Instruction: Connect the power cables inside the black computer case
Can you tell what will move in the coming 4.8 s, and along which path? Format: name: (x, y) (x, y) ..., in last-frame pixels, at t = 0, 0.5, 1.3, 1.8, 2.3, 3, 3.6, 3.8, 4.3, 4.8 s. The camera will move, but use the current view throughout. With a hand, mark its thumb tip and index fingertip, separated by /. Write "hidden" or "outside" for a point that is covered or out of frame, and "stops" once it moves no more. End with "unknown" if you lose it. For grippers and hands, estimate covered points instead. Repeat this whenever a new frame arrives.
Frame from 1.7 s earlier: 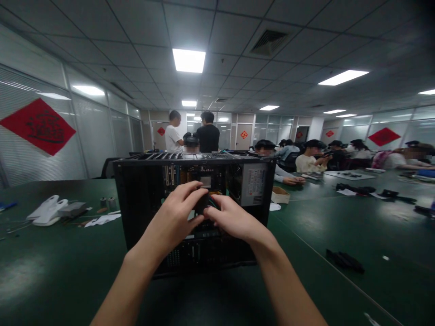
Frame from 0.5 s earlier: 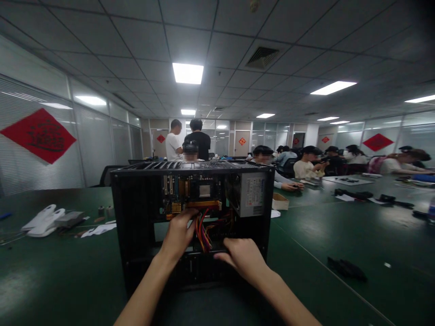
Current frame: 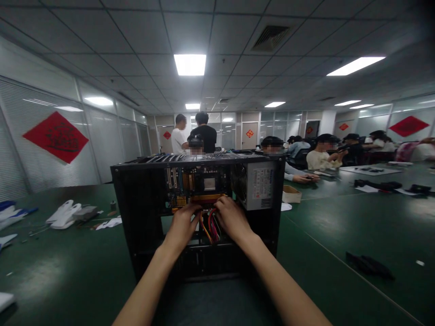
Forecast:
left hand: (200, 212)/(204, 208) (205, 212)/(208, 212) (204, 215)/(207, 212) (203, 212)/(205, 214) (203, 213)/(206, 213) (206, 214)/(203, 221) (205, 215)/(203, 220) (205, 215)/(203, 216) (207, 214)/(207, 210) (206, 212)/(207, 211)
right hand: (219, 209)/(214, 209) (225, 214)/(219, 212) (226, 217)/(220, 215) (223, 220)/(220, 218) (218, 216)/(215, 214) (217, 211)/(214, 209) stops

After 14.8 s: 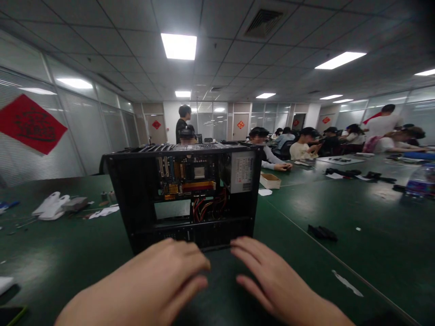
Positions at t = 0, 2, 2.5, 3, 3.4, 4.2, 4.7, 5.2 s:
black computer case: (188, 199) hidden hidden (168, 213) (186, 191) (187, 196) (185, 193) (185, 193)
multicolored power cable bundle with black connector: (202, 207) (202, 207) (202, 207) (202, 207) (202, 207) (202, 207) (177, 199) (189, 188)

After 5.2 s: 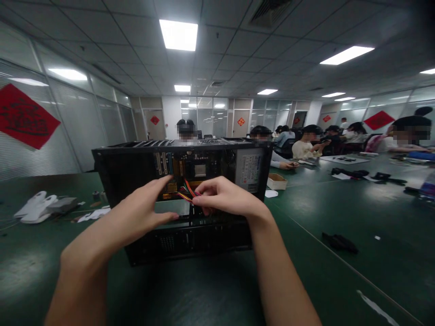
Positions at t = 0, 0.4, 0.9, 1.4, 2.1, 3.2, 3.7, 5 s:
multicolored power cable bundle with black connector: (189, 192) (213, 199) (212, 204) (216, 204) (214, 205) (213, 208) (209, 202) (204, 205)
left hand: (175, 215)/(172, 178) (201, 207)/(200, 177) (203, 211)/(207, 180) (207, 212)/(214, 180) (204, 216)/(207, 184) (201, 224)/(209, 190) (200, 218)/(207, 187) (204, 225)/(202, 189)
right hand: (189, 204)/(191, 206) (204, 201)/(208, 211) (205, 197)/(208, 214) (211, 200)/(215, 214) (206, 212)/(209, 218) (205, 226)/(206, 227) (207, 216)/(203, 212) (212, 217)/(182, 196)

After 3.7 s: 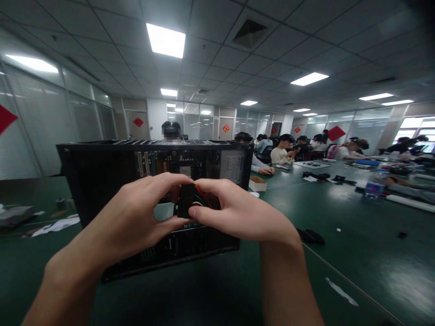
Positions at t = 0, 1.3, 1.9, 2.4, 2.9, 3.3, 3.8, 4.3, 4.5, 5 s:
multicolored power cable bundle with black connector: (193, 201) (188, 204) (187, 204) (190, 200) (182, 202) (174, 201) (175, 198) (179, 195) (177, 196) (171, 196)
left hand: (184, 218)/(191, 185) (187, 225)/(186, 187) (187, 220)/(184, 190) (185, 215)/(188, 184) (179, 216)/(183, 184) (171, 213)/(176, 183) (173, 208)/(175, 182) (174, 208)/(176, 172) (174, 209)/(177, 177) (169, 201)/(174, 178)
right hand: (191, 214)/(186, 211) (196, 214)/(165, 194) (189, 218)/(164, 191) (184, 211)/(168, 197) (176, 208)/(162, 191) (174, 210)/(158, 194) (177, 208)/(158, 188) (178, 207)/(169, 163) (178, 208)/(172, 157) (178, 205)/(165, 161)

